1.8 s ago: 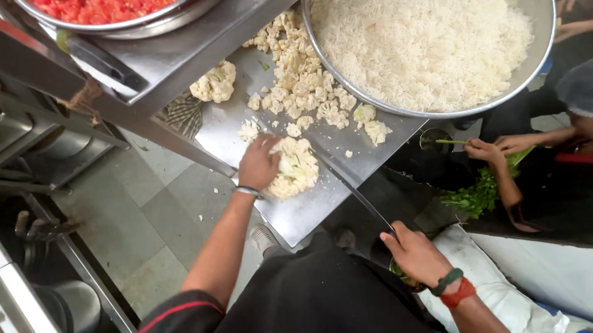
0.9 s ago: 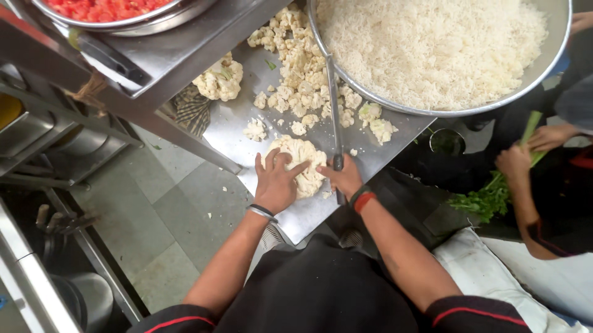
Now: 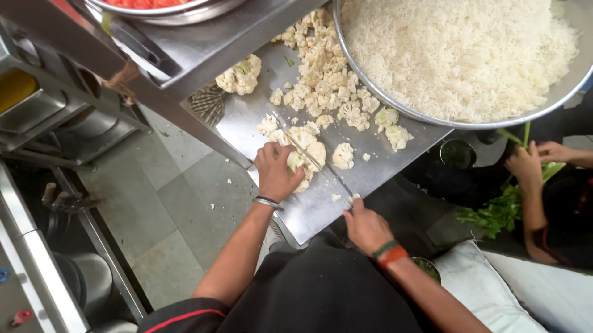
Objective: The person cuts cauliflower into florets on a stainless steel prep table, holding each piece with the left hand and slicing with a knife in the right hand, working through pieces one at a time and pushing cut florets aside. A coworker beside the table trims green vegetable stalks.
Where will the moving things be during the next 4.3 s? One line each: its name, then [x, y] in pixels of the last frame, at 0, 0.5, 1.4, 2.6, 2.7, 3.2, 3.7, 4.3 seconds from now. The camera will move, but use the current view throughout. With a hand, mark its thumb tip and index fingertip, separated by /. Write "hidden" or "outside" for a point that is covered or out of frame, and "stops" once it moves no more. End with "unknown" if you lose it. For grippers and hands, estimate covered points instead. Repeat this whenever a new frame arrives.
long black-handled knife: [322, 168] [325, 173] [325, 177] [323, 176] [320, 175] [355, 164] [334, 192] [332, 201]
left hand: [302, 169]/[295, 150] [299, 168]/[293, 147] [300, 169]/[292, 152] [291, 175]/[285, 153] [292, 177]/[286, 154] [277, 172]/[280, 150] [295, 160]/[284, 146] [292, 162]/[283, 145]
right hand: [345, 211]/[356, 208] [348, 214]/[354, 206] [352, 226]/[363, 226] [345, 217]/[352, 212] [337, 209]/[344, 207] [362, 210]/[368, 212] [352, 231]/[362, 229] [349, 239]/[359, 237]

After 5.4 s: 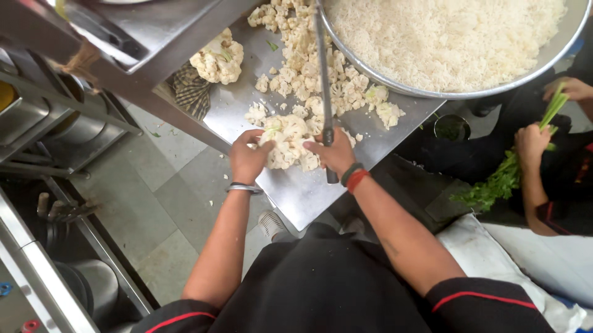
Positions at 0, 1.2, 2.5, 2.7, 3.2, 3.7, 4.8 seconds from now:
long black-handled knife: [326, 97] [340, 149] [341, 153] [343, 154] [325, 168] [327, 180] [332, 180]
left hand: [272, 144]/[262, 134] [280, 149]/[275, 133] [289, 140]/[284, 137] [274, 128]/[271, 127] [278, 145]/[262, 139] [293, 153]/[278, 148] [283, 146]/[260, 137]
right hand: [305, 144]/[321, 140] [355, 190]/[360, 198] [358, 201]/[366, 203] [359, 203]/[367, 204] [346, 203]/[357, 200] [345, 213]/[353, 209] [355, 220]/[364, 218]

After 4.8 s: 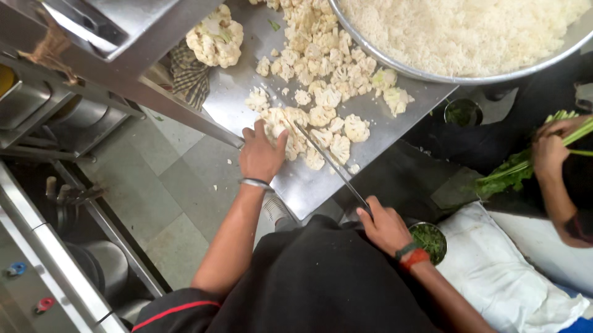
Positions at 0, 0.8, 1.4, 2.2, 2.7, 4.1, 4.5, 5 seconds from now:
long black-handled knife: [335, 169] [320, 152] [310, 150] [302, 147] [304, 159] [323, 164] [321, 153] [360, 169]
cauliflower half: [285, 130] [283, 134] [287, 140] [285, 132] [277, 138] [293, 120] [273, 121] [266, 113]
left hand: [286, 134]/[261, 124] [278, 141]/[266, 118] [281, 145]/[272, 123] [280, 147]/[267, 127] [276, 157]/[262, 135] [294, 138]/[278, 117] [277, 138]/[267, 127] [250, 115]/[260, 109]
right hand: [359, 210]/[368, 208] [346, 198]/[354, 198] [328, 178]/[333, 179] [323, 182]/[335, 184] [315, 181]/[325, 179] [332, 186]/[339, 196] [343, 192]/[347, 197] [361, 184]/[371, 175]

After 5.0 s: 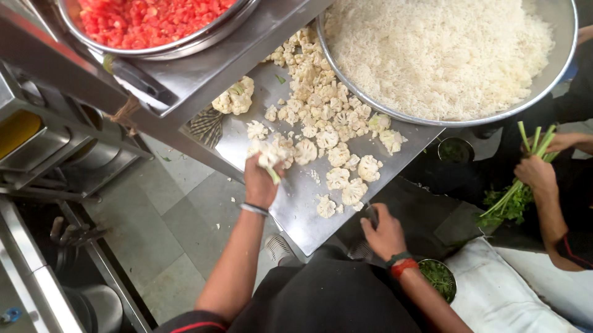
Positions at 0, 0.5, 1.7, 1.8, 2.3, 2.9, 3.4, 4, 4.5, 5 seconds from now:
long black-handled knife: [361, 203] [360, 170] [303, 122] stops
small cauliflower chunk: [257, 130] [266, 110] [286, 214] [291, 208] [337, 202] [332, 245] outside hidden hidden hidden
pale green cauliflower stem scraps: [386, 133] [386, 133] [379, 130] [381, 131] [357, 188] [331, 237] outside hidden hidden hidden
left hand: [257, 154]/[267, 149] [275, 118]/[250, 112] [289, 226]/[289, 208] [293, 223]/[289, 203] [338, 220]/[334, 193] [315, 236]/[322, 220] outside unknown
right hand: [363, 218]/[372, 209] [374, 221]/[382, 205] [374, 142]/[382, 120] [377, 142]/[386, 120] [360, 204]/[367, 174] [339, 239]/[321, 224] outside/[206, 327] unknown

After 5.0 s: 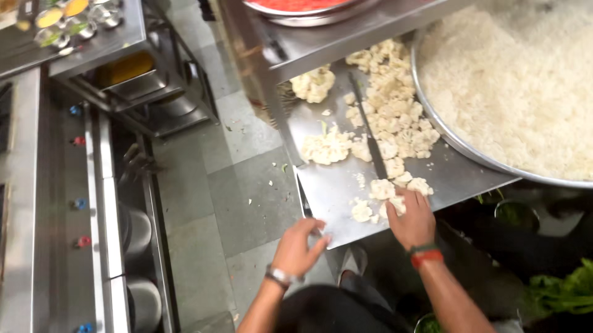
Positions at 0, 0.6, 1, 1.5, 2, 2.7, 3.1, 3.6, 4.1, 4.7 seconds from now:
long black-handled knife: [368, 128] [376, 138] [391, 216] [362, 216] [331, 172] [316, 163] stops
cauliflower half: [325, 146] [330, 152] [334, 151] [337, 127] [365, 146] [377, 171] [361, 169] [357, 163] [358, 158] [355, 158]
left hand: [325, 242]/[319, 229] [329, 151]/[335, 137] [336, 145]/[336, 138] [313, 120]/[311, 118] [333, 147]/[339, 137] [357, 173]/[362, 161] [350, 169]/[364, 159] [349, 168]/[355, 153] [353, 167]/[348, 151] [346, 162]/[337, 149]
right hand: [387, 203]/[397, 192] [397, 176]/[395, 177] [370, 270]/[375, 273] [379, 254]/[389, 258] [361, 214]/[367, 198] [396, 178]/[399, 164] [411, 179]/[409, 167] [387, 164]/[394, 153] [359, 189]/[379, 180] [363, 192]/[374, 175]

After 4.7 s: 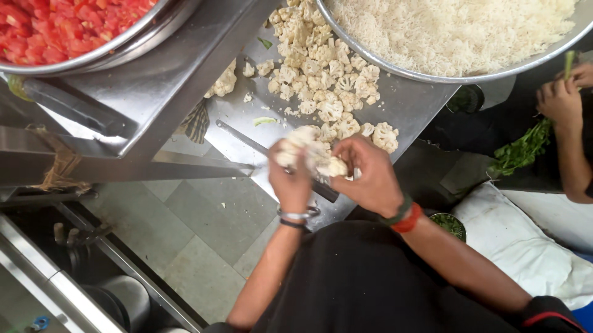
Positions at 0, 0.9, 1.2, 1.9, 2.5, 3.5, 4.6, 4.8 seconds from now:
long black-handled knife: [267, 154] [267, 154] [267, 154] [267, 154] [267, 154] [284, 148] [327, 164] [326, 162]
cauliflower half: [308, 154] [315, 164] [306, 155] [272, 170] [275, 192] [285, 182] [291, 167] [290, 171]
left hand: [298, 148]/[283, 139] [308, 156]/[304, 148] [306, 152]/[295, 144] [274, 170]/[266, 151] [281, 193]/[265, 186] [290, 195]/[274, 167] [289, 182]/[282, 172] [286, 177]/[281, 167]
right hand: [333, 179]/[335, 156] [324, 179]/[330, 155] [331, 181]/[340, 162] [473, 268]/[491, 261] [349, 199]/[363, 153] [332, 182]/[330, 171] [361, 203]/[365, 192] [358, 202]/[361, 191]

